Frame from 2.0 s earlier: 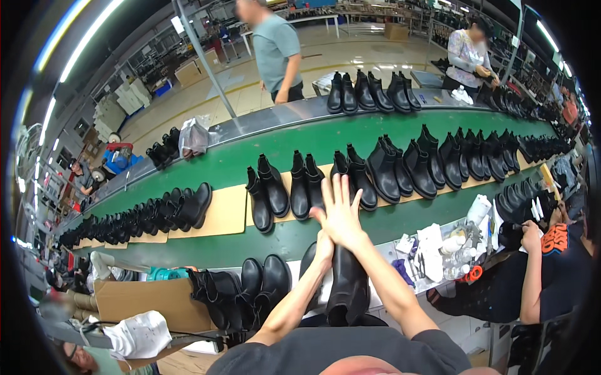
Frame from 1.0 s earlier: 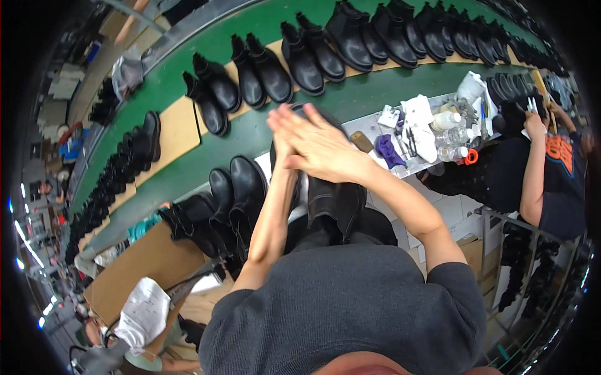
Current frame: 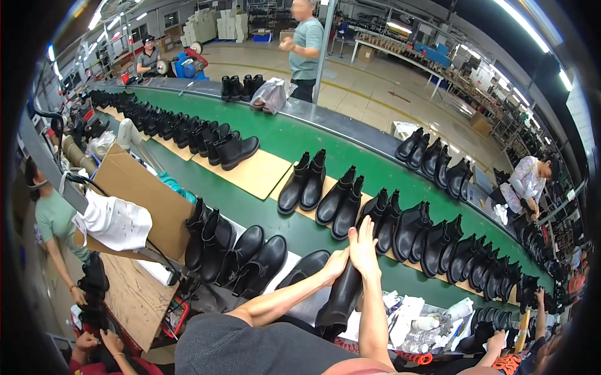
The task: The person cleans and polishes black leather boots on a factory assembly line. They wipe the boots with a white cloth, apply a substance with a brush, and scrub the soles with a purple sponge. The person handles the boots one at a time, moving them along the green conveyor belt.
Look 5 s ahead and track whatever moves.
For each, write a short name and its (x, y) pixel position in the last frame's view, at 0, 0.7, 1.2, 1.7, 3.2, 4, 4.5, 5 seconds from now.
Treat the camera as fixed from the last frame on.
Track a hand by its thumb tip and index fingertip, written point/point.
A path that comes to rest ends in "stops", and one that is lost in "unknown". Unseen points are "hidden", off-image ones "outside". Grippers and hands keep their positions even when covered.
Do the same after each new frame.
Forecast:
black leather ankle boot: (342, 295) (349, 294) (335, 263) (344, 276) (312, 300) (348, 297) (352, 307) (361, 316)
large stained white cloth: (406, 319) (406, 319) (406, 319) (406, 319) (387, 297) (398, 301) (382, 293) (387, 297)
left hand: (350, 246)/(361, 251) (357, 246)/(366, 253) (328, 208)/(339, 216) (351, 219)/(354, 226) (324, 246)/(333, 256) (376, 250)/(379, 265) (386, 266)/(388, 279) (399, 280)/(398, 290)
right hand: (348, 233)/(367, 217) (356, 227)/(366, 222) (351, 278)/(348, 274) (356, 291)/(354, 286) (387, 310)/(389, 309) (425, 306)/(424, 308) (387, 298)/(390, 293) (413, 330)/(413, 330)

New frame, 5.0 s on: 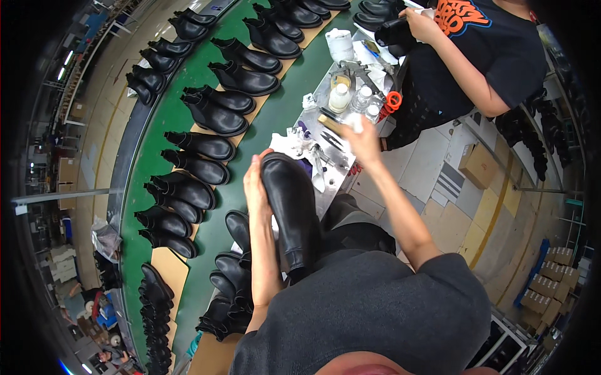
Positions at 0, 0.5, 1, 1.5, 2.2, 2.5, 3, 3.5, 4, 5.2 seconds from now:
black leather ankle boot: (292, 211) (287, 214) (277, 227) (272, 224) (264, 227) (263, 227) (264, 227) (259, 226) (263, 225) (286, 198)
small white cloth: (354, 123) (372, 126) (350, 87) (344, 80) (223, 193) (210, 193) (216, 212) (221, 193) (278, 185) (280, 138)
left hand: (253, 157)/(273, 152) (243, 170)/(260, 169) (221, 194)/(242, 189) (208, 202)/(232, 190) (207, 214)/(223, 196) (203, 214)/(220, 197) (206, 216)/(221, 203) (203, 216)/(219, 197) (209, 220)/(224, 207) (234, 162)/(252, 156)
right hand: (341, 127)/(343, 125) (369, 127)/(374, 121) (338, 89)/(350, 81) (335, 83)/(347, 74) (240, 194)/(234, 196) (224, 189)/(220, 196) (229, 211)/(224, 212) (236, 192)/(226, 195) (294, 188)/(280, 187) (281, 133)/(277, 120)

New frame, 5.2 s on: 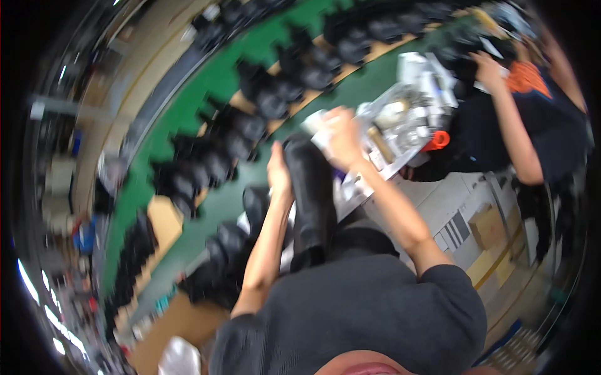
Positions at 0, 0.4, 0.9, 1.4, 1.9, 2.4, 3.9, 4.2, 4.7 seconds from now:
black leather ankle boot: (311, 195) (299, 192) (280, 185) (273, 176) (240, 160) (251, 157) (253, 165) (258, 165) (260, 157)
black leather ankle boot: (255, 208) (255, 208) (269, 223) (250, 213) (223, 182) (252, 210) (246, 221) stops
small white cloth: (326, 137) (359, 140) (360, 137) (360, 137) (360, 137) (360, 137) (364, 133) (360, 125) (368, 173)
left hand: (273, 144)/(291, 144) (246, 164)/(266, 157) (259, 229)/(254, 229) (235, 224)/(251, 209) (219, 203)/(233, 191) (241, 224)/(249, 213) (281, 185)/(256, 178) (283, 184)/(256, 179) (288, 178)/(257, 175)
right hand: (327, 132)/(328, 119) (359, 149)/(362, 134) (286, 179)/(296, 186) (283, 171)/(277, 180) (252, 152)/(255, 171) (267, 146)/(262, 166) (361, 130)/(367, 128) (364, 123)/(366, 121) (374, 163)/(364, 162)

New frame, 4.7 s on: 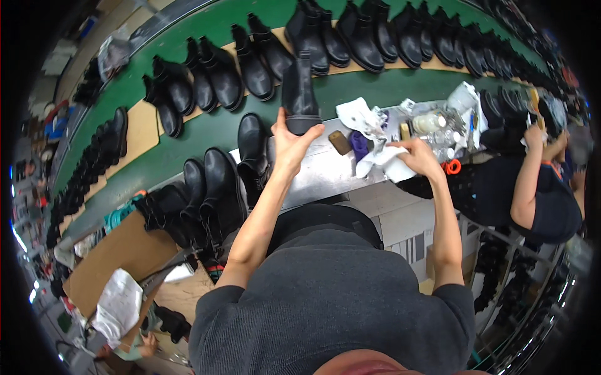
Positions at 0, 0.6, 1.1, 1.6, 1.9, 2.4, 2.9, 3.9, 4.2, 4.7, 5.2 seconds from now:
black leather ankle boot: (300, 94) (303, 99) (315, 102) (314, 102) (297, 88) (274, 82) (282, 129) (304, 120) (313, 122) (312, 125) (327, 158)
large stained white cloth: (360, 118) (360, 118) (360, 118) (360, 118) (360, 118) (360, 118) (356, 116) (421, 179) (425, 176) (418, 174) (372, 191)
small white cloth: (394, 163) (339, 134) (353, 138) (346, 135) (372, 131) (414, 131) (401, 135) stops
left hand: (322, 129)/(283, 111) (332, 148)/(286, 106) (331, 153)/(291, 103) (336, 154)/(298, 106) (327, 134)/(271, 98) (309, 116)/(250, 97) (299, 164)/(277, 137) (307, 150)/(283, 123) (314, 154)/(292, 124) (318, 161)/(294, 129) (340, 197)/(310, 148)
right hand: (403, 158)/(393, 151) (339, 126)/(334, 115) (344, 133)/(345, 126) (345, 131)/(354, 125) (378, 135)/(367, 108) (418, 136)/(421, 121) (367, 114)/(374, 110) (443, 180)/(442, 169) (441, 160)/(442, 148) (433, 156)/(438, 145) (361, 171)/(341, 142)

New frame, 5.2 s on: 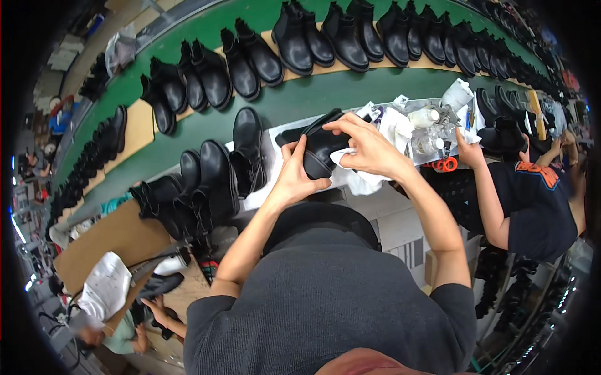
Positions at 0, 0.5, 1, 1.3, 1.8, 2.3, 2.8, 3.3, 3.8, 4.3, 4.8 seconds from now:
black leather ankle boot: (317, 145) (309, 189) (305, 188) (303, 190) (303, 191) (301, 188) (301, 191) (302, 192) (303, 193) (305, 195) (308, 196)
large stained white cloth: (360, 174) (333, 203) (337, 198) (339, 198) (343, 203) (347, 207) (348, 208) (350, 203) stops
left hand: (329, 185)/(301, 137) (301, 221)/(309, 174) (299, 221)/(304, 161) (299, 221)/(301, 149) (300, 223)/(304, 149) stops
right hand: (349, 156)/(329, 127) (316, 193)/(312, 180) (317, 193)/(313, 181) (317, 195)/(313, 182) (322, 197)/(314, 184) (325, 198)/(315, 186) (325, 200)/(316, 186) (319, 196)/(314, 185) (318, 195)/(313, 185) (318, 186)/(314, 184) (317, 185)/(310, 184)

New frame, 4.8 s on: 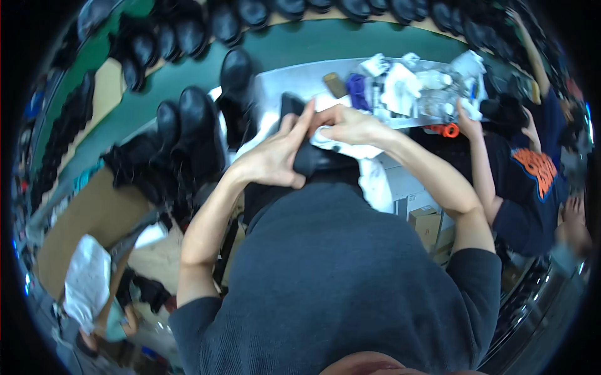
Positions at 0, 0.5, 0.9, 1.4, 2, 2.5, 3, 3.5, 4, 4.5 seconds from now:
black leather ankle boot: (315, 150) (317, 136) (326, 134) (331, 133) (333, 134) (316, 144) (322, 145) (327, 142) (295, 78) (283, 92)
black leather ankle boot: (239, 94) (239, 94) (239, 94) (239, 94) (239, 94) (239, 94) (239, 94) (239, 94) (239, 94) (226, 96)
large stained white cloth: (362, 159) (353, 95) stops
small white cloth: (401, 89) (398, 81) (413, 82) (444, 95) (425, 86) (346, 150) (342, 131) (335, 137) (401, 79) (401, 79)
left hand: (299, 180)/(311, 99) (290, 184)/(294, 100) (295, 182)/(306, 101) (302, 179)/(313, 99) (304, 180)/(315, 99) (309, 177)/(312, 93) (308, 175)/(311, 92) (306, 177)/(312, 94) (303, 139)/(265, 77) (220, 117)/(206, 99)
right hand: (322, 137)/(313, 136) (388, 86)/(403, 86) (395, 80)/(399, 79) (447, 88)/(442, 84) (428, 86)/(433, 79) (333, 149)/(316, 128) (329, 134)/(316, 130) (324, 132)/(310, 132) (377, 56)/(372, 62) (281, 88)/(299, 69)

